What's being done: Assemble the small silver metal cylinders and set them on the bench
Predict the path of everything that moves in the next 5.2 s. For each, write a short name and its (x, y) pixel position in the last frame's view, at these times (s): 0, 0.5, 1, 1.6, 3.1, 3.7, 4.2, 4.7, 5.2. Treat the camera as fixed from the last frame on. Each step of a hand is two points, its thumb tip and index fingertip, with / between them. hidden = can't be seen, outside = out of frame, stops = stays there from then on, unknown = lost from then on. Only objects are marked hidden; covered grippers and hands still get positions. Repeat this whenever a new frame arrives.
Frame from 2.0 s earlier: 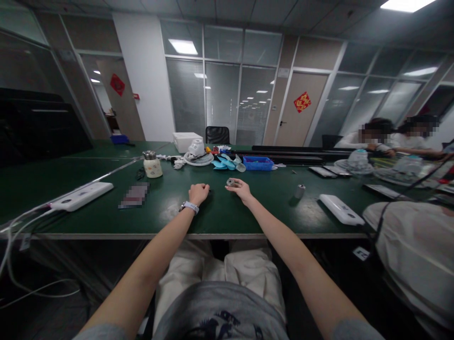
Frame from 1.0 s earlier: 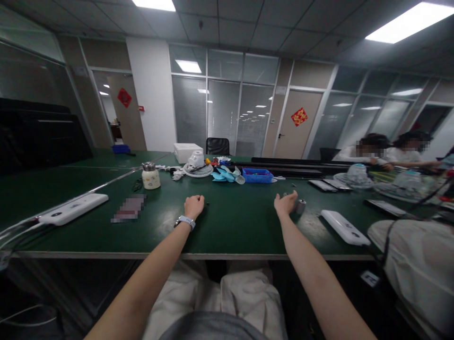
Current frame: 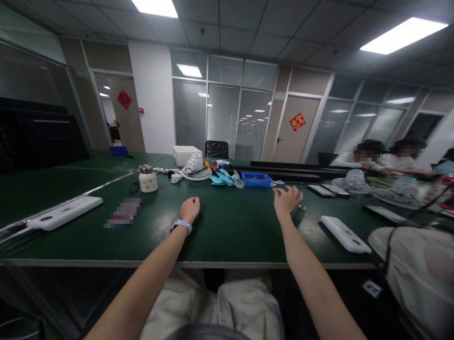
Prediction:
small silver metal cylinder: (300, 212) hidden hidden (264, 191) (215, 205) stops
left hand: (197, 197)/(199, 205) (197, 198)/(199, 205) (197, 198)/(199, 205) (201, 196)/(202, 204) (209, 196)/(215, 193) (207, 195)/(212, 199) unknown
right hand: (275, 188)/(274, 189) (290, 194)/(289, 196) (296, 204)/(308, 201) (259, 192)/(265, 186) (209, 208)/(210, 199) stops

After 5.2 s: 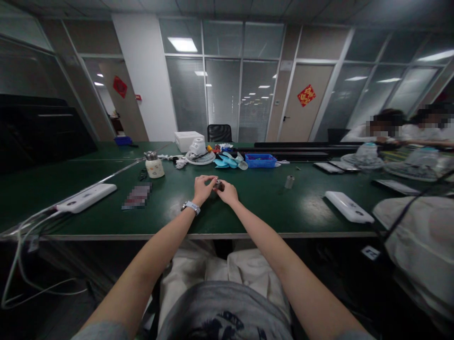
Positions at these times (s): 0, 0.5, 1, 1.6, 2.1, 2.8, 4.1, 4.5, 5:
small silver metal cylinder: (218, 185) (229, 183) (236, 181) (239, 184) (238, 185) (250, 180) (295, 186) stops
left hand: (215, 178)/(216, 178) (213, 187)/(210, 188) (212, 188)/(210, 189) (213, 188)/(210, 188) (216, 189)/(215, 186) (214, 189)/(214, 187) (220, 189)/(217, 186) (218, 193)/(217, 186) (214, 188)/(212, 183)
right hand: (214, 189)/(216, 182) (232, 176)/(228, 179) (238, 175)/(233, 178) (241, 178)/(236, 181) (241, 179)/(236, 182) (247, 177)/(252, 174) (236, 187)/(234, 181) (216, 194)/(216, 192) (217, 192)/(217, 192)

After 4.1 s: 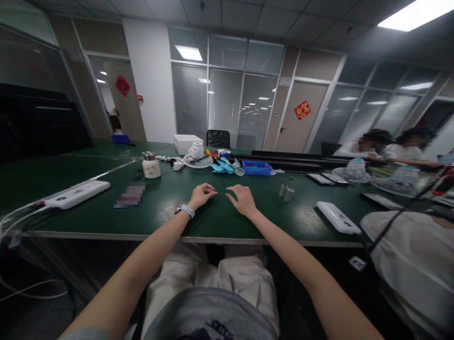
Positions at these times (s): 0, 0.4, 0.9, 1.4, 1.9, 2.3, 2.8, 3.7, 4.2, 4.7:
small silver metal cylinder: (282, 191) (282, 191) (282, 191) (282, 191) (282, 191) (282, 191) (262, 188) (220, 184) (216, 189) (212, 191)
left hand: (216, 193)/(213, 190) (214, 196)/(213, 190) (210, 191)/(209, 186) (205, 189)/(205, 185) (205, 189)/(206, 186) (205, 189)/(206, 187) (205, 190)/(207, 187) (214, 184)/(215, 180) (214, 182)/(211, 179) (207, 191)/(204, 186)
right hand: (232, 192)/(231, 185) (212, 197)/(212, 195) (213, 196)/(213, 195) (289, 185)/(288, 185) (293, 188)/(293, 188) (292, 188)/(293, 188) (280, 183)/(288, 178) (214, 184)/(218, 173) (208, 194)/(215, 181) (205, 198)/(212, 191)

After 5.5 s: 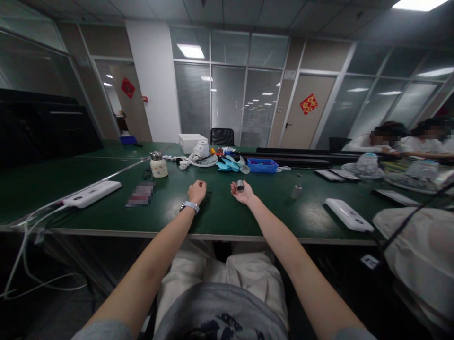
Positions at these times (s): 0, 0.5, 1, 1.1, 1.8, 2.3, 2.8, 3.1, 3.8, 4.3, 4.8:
small silver metal cylinder: (240, 186) (242, 182) (234, 183) (234, 184) (261, 178) (281, 184) (285, 187) stops
right hand: (243, 181)/(234, 181) (243, 178)/(234, 174) (233, 181)/(234, 177) (232, 181)/(233, 177) (257, 176)/(260, 175) (281, 183)/(286, 180) (247, 175)/(250, 170) (204, 192)/(207, 190) (281, 175)/(280, 177) (288, 179)/(288, 181) (291, 190)/(303, 188)

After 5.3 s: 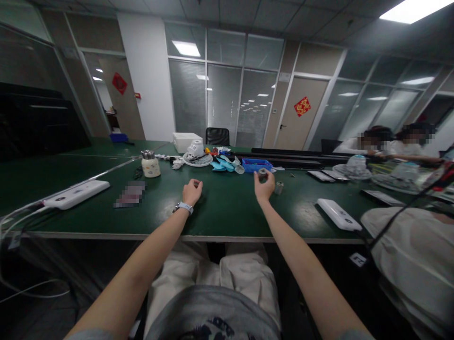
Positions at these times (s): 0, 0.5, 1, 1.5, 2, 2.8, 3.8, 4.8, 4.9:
small silver metal cylinder: (263, 176) (239, 182) (219, 188) (221, 187) (227, 185) (233, 185) stops
left hand: (202, 182)/(201, 183) (211, 183)/(212, 182) (207, 189)/(205, 190) (198, 181)/(201, 187) (195, 183)/(199, 189) (199, 183)/(201, 190) stops
right hand: (257, 174)/(262, 171) (207, 191)/(208, 186) (211, 191)/(215, 185) (214, 192)/(220, 186) (229, 180)/(226, 181) (236, 179)/(231, 182) (230, 177)/(230, 181) stops

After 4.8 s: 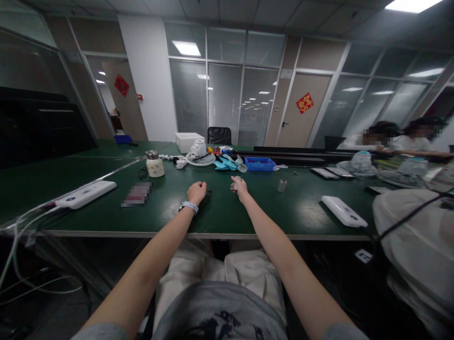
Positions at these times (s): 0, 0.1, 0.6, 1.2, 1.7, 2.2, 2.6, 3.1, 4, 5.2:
right hand: (231, 178)/(234, 180) (233, 177)/(234, 179) (229, 181)/(236, 181) (226, 184)/(233, 182) (229, 194)/(231, 182) (225, 194)/(232, 182) (227, 196)/(231, 186) (226, 191)/(231, 185) stops

